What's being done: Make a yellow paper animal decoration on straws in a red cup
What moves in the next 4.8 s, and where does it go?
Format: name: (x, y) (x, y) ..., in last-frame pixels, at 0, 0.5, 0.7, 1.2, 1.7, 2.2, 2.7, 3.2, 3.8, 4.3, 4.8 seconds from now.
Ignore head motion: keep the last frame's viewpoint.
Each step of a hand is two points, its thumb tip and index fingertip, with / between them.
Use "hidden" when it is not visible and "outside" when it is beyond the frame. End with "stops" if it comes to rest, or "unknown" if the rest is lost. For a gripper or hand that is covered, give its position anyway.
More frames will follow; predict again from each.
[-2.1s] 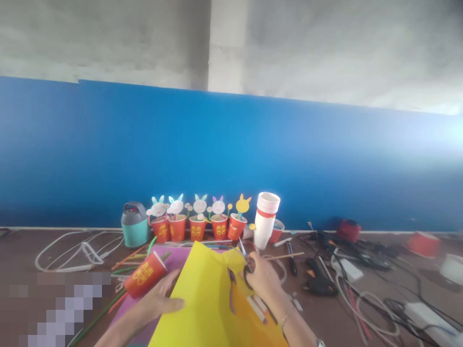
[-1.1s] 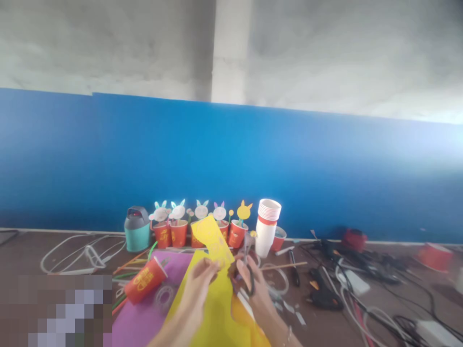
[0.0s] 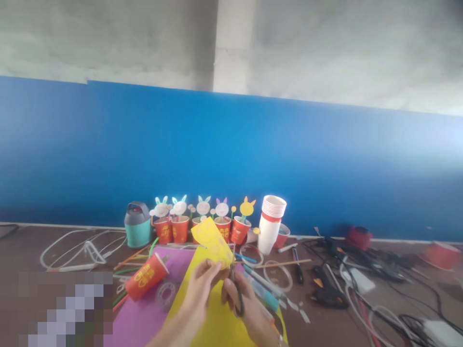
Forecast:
left hand: (224, 264)/(214, 271) (225, 264)/(214, 271) (225, 263)/(215, 271) (225, 263)/(215, 270) (224, 262)/(217, 268) (223, 261)/(213, 268) (222, 260)/(211, 266) (220, 260)/(210, 266) (219, 258)/(210, 265) stops
right hand: (225, 279)/(223, 286) (223, 280)/(228, 295) (224, 280)/(227, 293) (223, 280)/(228, 294) (223, 280)/(228, 292) (221, 280)/(227, 291) (220, 281)/(228, 290) (219, 281)/(227, 290) (219, 280)/(228, 291) stops

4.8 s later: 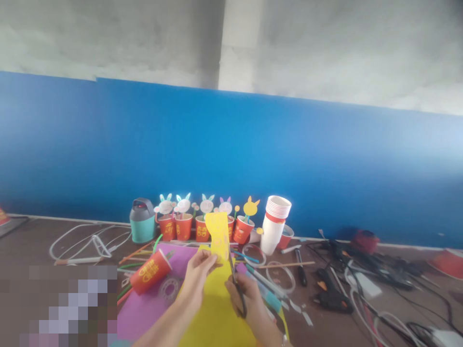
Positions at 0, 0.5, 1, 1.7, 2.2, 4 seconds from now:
small yellow paper piece: (218, 236) (219, 235) (221, 233) (223, 233) (229, 236) (241, 261)
left hand: (220, 255)/(214, 260) (218, 254)/(213, 258) (216, 252)/(212, 256) (210, 246)/(208, 247) (225, 261)/(223, 267) (218, 251)/(214, 261)

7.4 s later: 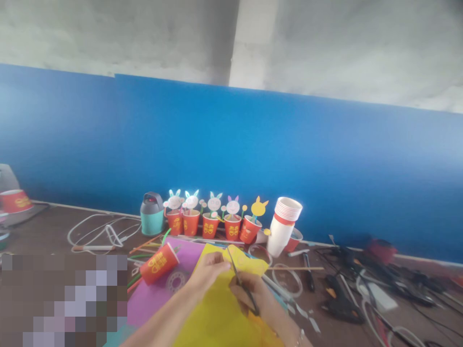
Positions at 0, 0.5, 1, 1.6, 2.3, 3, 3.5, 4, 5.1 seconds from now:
black-handled scissors: (239, 280) (240, 281) (241, 280) (241, 280) (242, 281) (243, 282) (244, 286) (245, 288) (249, 282)
right hand: (227, 287)/(233, 294) (229, 287)/(234, 294) (230, 284)/(235, 290) (229, 285)/(235, 293) (231, 288)/(237, 296) (234, 293)/(244, 298) (238, 298)/(244, 302) (242, 301)/(245, 305) (241, 289)/(244, 291)

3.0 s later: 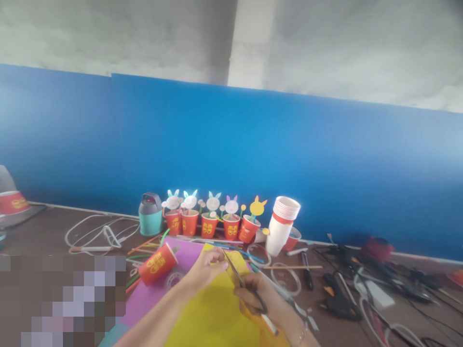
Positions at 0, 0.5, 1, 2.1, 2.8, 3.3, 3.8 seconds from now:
black-handled scissors: (242, 281) (243, 285) (244, 288) (248, 281) (256, 267) (253, 270) (249, 273)
small yellow paper piece: hidden hidden hidden hidden (241, 281) (234, 270) (234, 277)
tiny yellow paper cutout: (224, 257) (223, 261) hidden hidden (221, 278) hidden hidden
left hand: (230, 264)/(228, 270) (232, 267)/(227, 271) (234, 273)/(229, 278) (231, 269)/(224, 275) (221, 268)/(219, 278) (234, 262)/(226, 270) (235, 265)/(228, 270)
right hand: (233, 293)/(243, 297) (237, 297)/(243, 302) (241, 300)/(244, 304) (240, 289)/(243, 291) (248, 271)/(248, 268) unknown

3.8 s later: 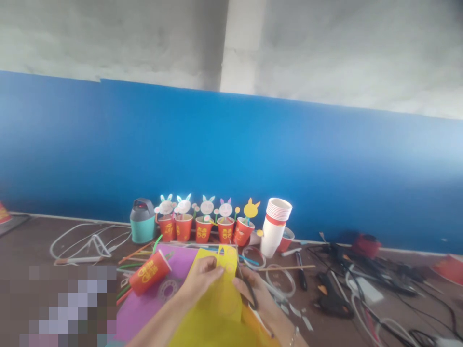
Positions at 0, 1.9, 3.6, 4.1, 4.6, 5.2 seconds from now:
small yellow paper piece: (228, 281) (230, 290) (227, 290) (222, 289) (216, 287) (210, 283)
left hand: (228, 269)/(222, 274) (230, 277)/(228, 278) (228, 274)/(227, 276) (225, 272)/(220, 276) (221, 268)/(216, 272) (216, 268)/(211, 269)

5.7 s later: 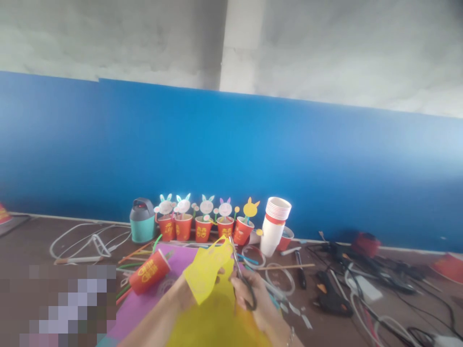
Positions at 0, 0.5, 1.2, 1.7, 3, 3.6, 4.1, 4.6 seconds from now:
black-handled scissors: (240, 275) (232, 282) (236, 284) (236, 280) (237, 278) (237, 278) (236, 280) (233, 282)
small yellow paper piece: (204, 272) (199, 263) (204, 271) (203, 270) hidden (201, 254) (202, 248) (204, 245)
right hand: (228, 278)/(233, 285) (219, 282)/(227, 296) (220, 282)/(226, 292) (222, 278)/(227, 290) (224, 279)/(232, 290) (224, 283)/(230, 290) (225, 284)/(230, 292) (220, 285)/(226, 293)

